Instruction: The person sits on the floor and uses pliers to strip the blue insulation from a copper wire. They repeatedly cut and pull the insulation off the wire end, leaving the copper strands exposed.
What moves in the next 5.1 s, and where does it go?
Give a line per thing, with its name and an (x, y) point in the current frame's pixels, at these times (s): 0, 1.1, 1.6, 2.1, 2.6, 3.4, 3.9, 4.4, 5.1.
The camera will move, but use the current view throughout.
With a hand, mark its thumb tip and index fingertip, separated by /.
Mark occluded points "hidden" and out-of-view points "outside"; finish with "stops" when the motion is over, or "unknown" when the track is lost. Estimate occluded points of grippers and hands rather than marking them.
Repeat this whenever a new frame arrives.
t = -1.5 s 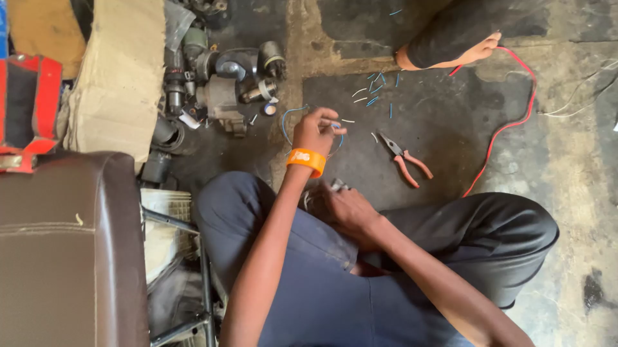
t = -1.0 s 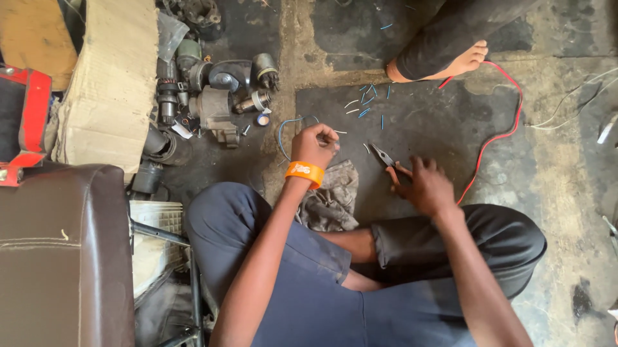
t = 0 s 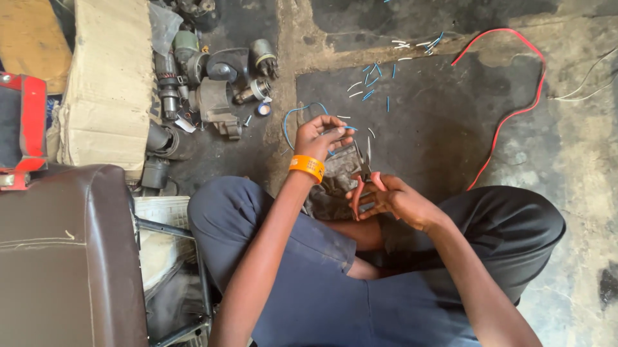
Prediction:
red-handled needle-nose pliers: (366, 177) (379, 163) (380, 144) (384, 149) (382, 151) (382, 153) (385, 152) (377, 152) (370, 158)
blue insulated copper wire: (313, 109) (344, 120) (337, 110) (344, 122) (343, 121) (345, 123) (346, 120) (360, 163) (339, 161)
left hand: (342, 130)/(340, 126) (368, 152)/(367, 152) (368, 137)/(367, 134) (375, 143)/(372, 145) (374, 145)/(371, 144) (374, 147)/(369, 146) (376, 144)/(372, 145) (359, 148)/(370, 154) (366, 157)/(358, 152)
right hand: (375, 173)/(352, 185) (378, 181)/(378, 154) (385, 175)/(383, 152) (384, 166)/(378, 165) (381, 162)/(383, 168) (382, 158)/(380, 170) (385, 161)/(384, 168) (379, 177)/(369, 169) (372, 177)/(366, 177)

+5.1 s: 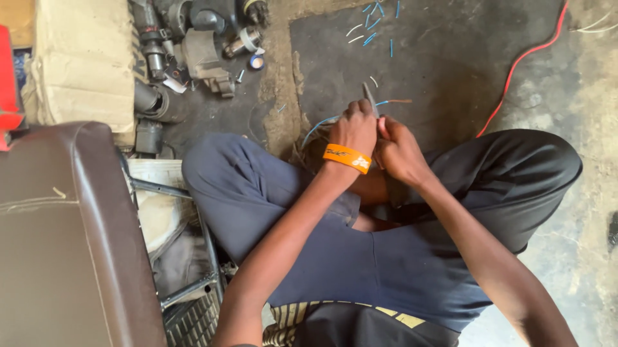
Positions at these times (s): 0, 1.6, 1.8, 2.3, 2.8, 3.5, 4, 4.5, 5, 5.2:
red-handled needle-nose pliers: (377, 114) (380, 118) (384, 120) (386, 113) (411, 104) (390, 117) (389, 113) (423, 87) (383, 124) (384, 120)
blue insulated copper wire: (343, 119) (371, 114) (366, 118) (363, 113) (351, 115) (349, 126) (356, 120) (346, 117) (351, 126) (353, 127)
left hand: (373, 114)/(363, 108) (369, 122)/(370, 121) (381, 121)/(367, 122) (381, 115)/(351, 126) (379, 120)/(347, 121) (360, 97)/(343, 125) (366, 106)/(351, 129) (346, 102)/(337, 123) (356, 109)/(344, 132) (358, 111)/(347, 134)
right hand: (378, 135)/(372, 135) (385, 127)/(375, 133) (381, 137)/(383, 136) (379, 126)/(382, 131) (400, 106)/(399, 110) (386, 124)/(391, 128) (384, 122)/(392, 126) (427, 103)/(418, 106) (381, 130)/(378, 136) (377, 129)/(381, 135)

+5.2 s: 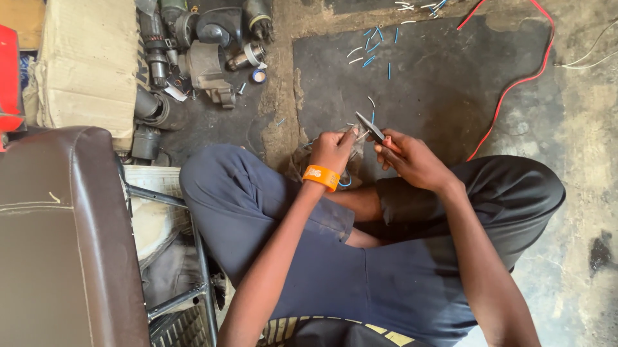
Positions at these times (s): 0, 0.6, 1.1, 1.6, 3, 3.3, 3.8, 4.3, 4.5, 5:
red-handled needle-nose pliers: (382, 139) (377, 131) (433, 114) (384, 137) (386, 127) (381, 128) (380, 126) (385, 131) (383, 130) (382, 127)
blue insulated copper wire: (351, 145) (349, 137) (341, 148) (349, 119) (339, 108) (338, 104) (334, 106) (346, 102) stops
left hand: (356, 129)/(345, 151) (357, 130)/(353, 146) (344, 140)/(340, 156) (351, 125)/(357, 115) (362, 107)/(360, 103) (363, 107)/(360, 107) (365, 113)/(367, 116) (371, 122)/(369, 119) (370, 122)/(367, 118) (371, 123)/(371, 124)
right hand: (375, 147)/(379, 152) (373, 138)/(378, 132) (431, 115)/(424, 120) (385, 149)/(384, 138) (380, 137)/(382, 143) (379, 142)/(378, 129) (378, 138)/(377, 122) (384, 138)/(385, 145) (382, 138)/(380, 146) (379, 136)/(385, 139)

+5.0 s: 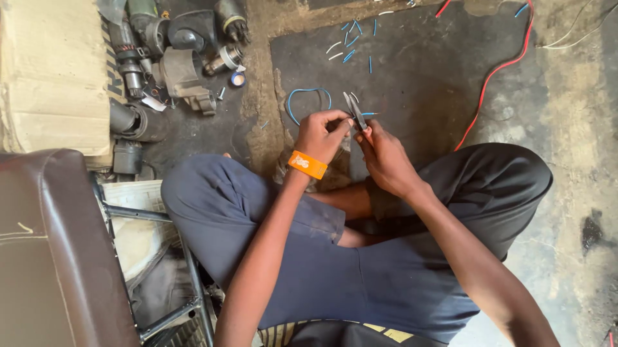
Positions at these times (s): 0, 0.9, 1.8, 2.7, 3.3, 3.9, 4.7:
red-handled needle-nose pliers: (362, 124) (361, 128) (359, 128) (358, 129) (360, 127) (378, 115) (352, 143)
blue insulated copper wire: (326, 100) (325, 99) (326, 97) (331, 100) (332, 100) (330, 114) (332, 104)
left hand: (351, 121)/(351, 122) (347, 122)/(349, 123) (349, 124)/(348, 123) (349, 124)/(345, 125) (351, 124)/(348, 123) (356, 123)/(360, 128) (342, 125)/(340, 96)
right hand: (360, 134)/(366, 136) (357, 139)/(364, 134) (358, 140)/(367, 138) (355, 142)/(358, 139) (357, 140)/(363, 138) (369, 129)/(367, 129) (348, 141)/(346, 154)

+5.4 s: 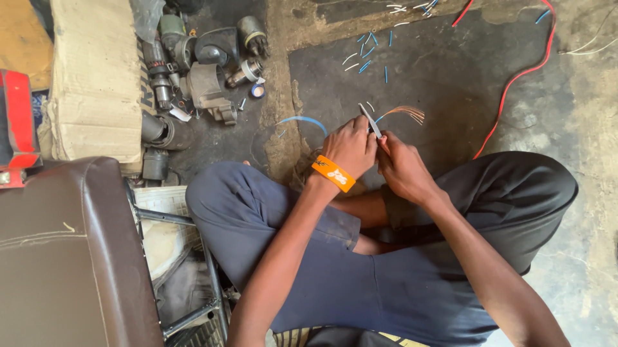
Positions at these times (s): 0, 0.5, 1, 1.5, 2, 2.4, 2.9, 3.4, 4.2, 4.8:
red-handled needle-nose pliers: (379, 134) (379, 133) (380, 134) (384, 131) (390, 122) (498, 97) (376, 149) (379, 147) (394, 128) (373, 137)
blue insulated copper wire: (338, 130) (349, 129) (351, 133) (353, 135) (348, 133) (326, 139) (341, 127) (347, 132) (347, 103) (343, 125)
left hand: (371, 133)/(362, 131) (371, 134)/(369, 130) (375, 134)/(362, 139) (378, 131)/(352, 143) (376, 130)/(348, 143) (347, 133)/(321, 151) (341, 131)/(347, 132) (348, 135)/(348, 137) (349, 129)/(322, 103) (346, 125)/(348, 122)
right hand: (375, 143)/(378, 148) (375, 143)/(378, 147) (376, 142)/(378, 152) (377, 140)/(380, 154) (384, 134)/(384, 143) (491, 89)/(472, 98) (378, 163)/(379, 154) (380, 157)/(380, 147) (389, 136)/(393, 143) (369, 151)/(366, 149)

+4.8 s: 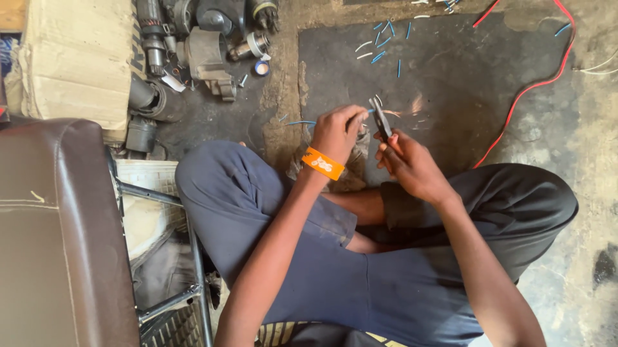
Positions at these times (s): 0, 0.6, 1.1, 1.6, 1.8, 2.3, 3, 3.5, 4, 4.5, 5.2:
red-handled needle-nose pliers: (387, 131) (386, 132) (386, 134) (387, 132) (386, 131) (387, 127) (390, 129) (370, 143) (381, 130) (393, 125) (396, 128)
blue insulated copper wire: (357, 115) (366, 109) (368, 109) (369, 110) (371, 114) (370, 105) (364, 108) (363, 115) (367, 112) (368, 123) (366, 123)
left hand: (361, 115)/(363, 113) (371, 124)/(371, 122) (372, 131)/(373, 129) (375, 126)/(373, 128) (376, 125)/(376, 128) (376, 125)/(376, 126) (377, 128)/(376, 129) (367, 100)/(378, 99) (375, 124)/(367, 100) (385, 132)/(376, 127) (390, 131)/(380, 132)
right hand: (382, 145)/(378, 143) (383, 145)/(384, 131) (383, 145)/(385, 144) (382, 143)/(382, 139) (383, 143)/(380, 132) (383, 141)/(381, 140) (384, 140)/(388, 144) (365, 146)/(368, 161) (375, 134)/(371, 142) (388, 136)/(387, 141) (390, 140)/(390, 148)

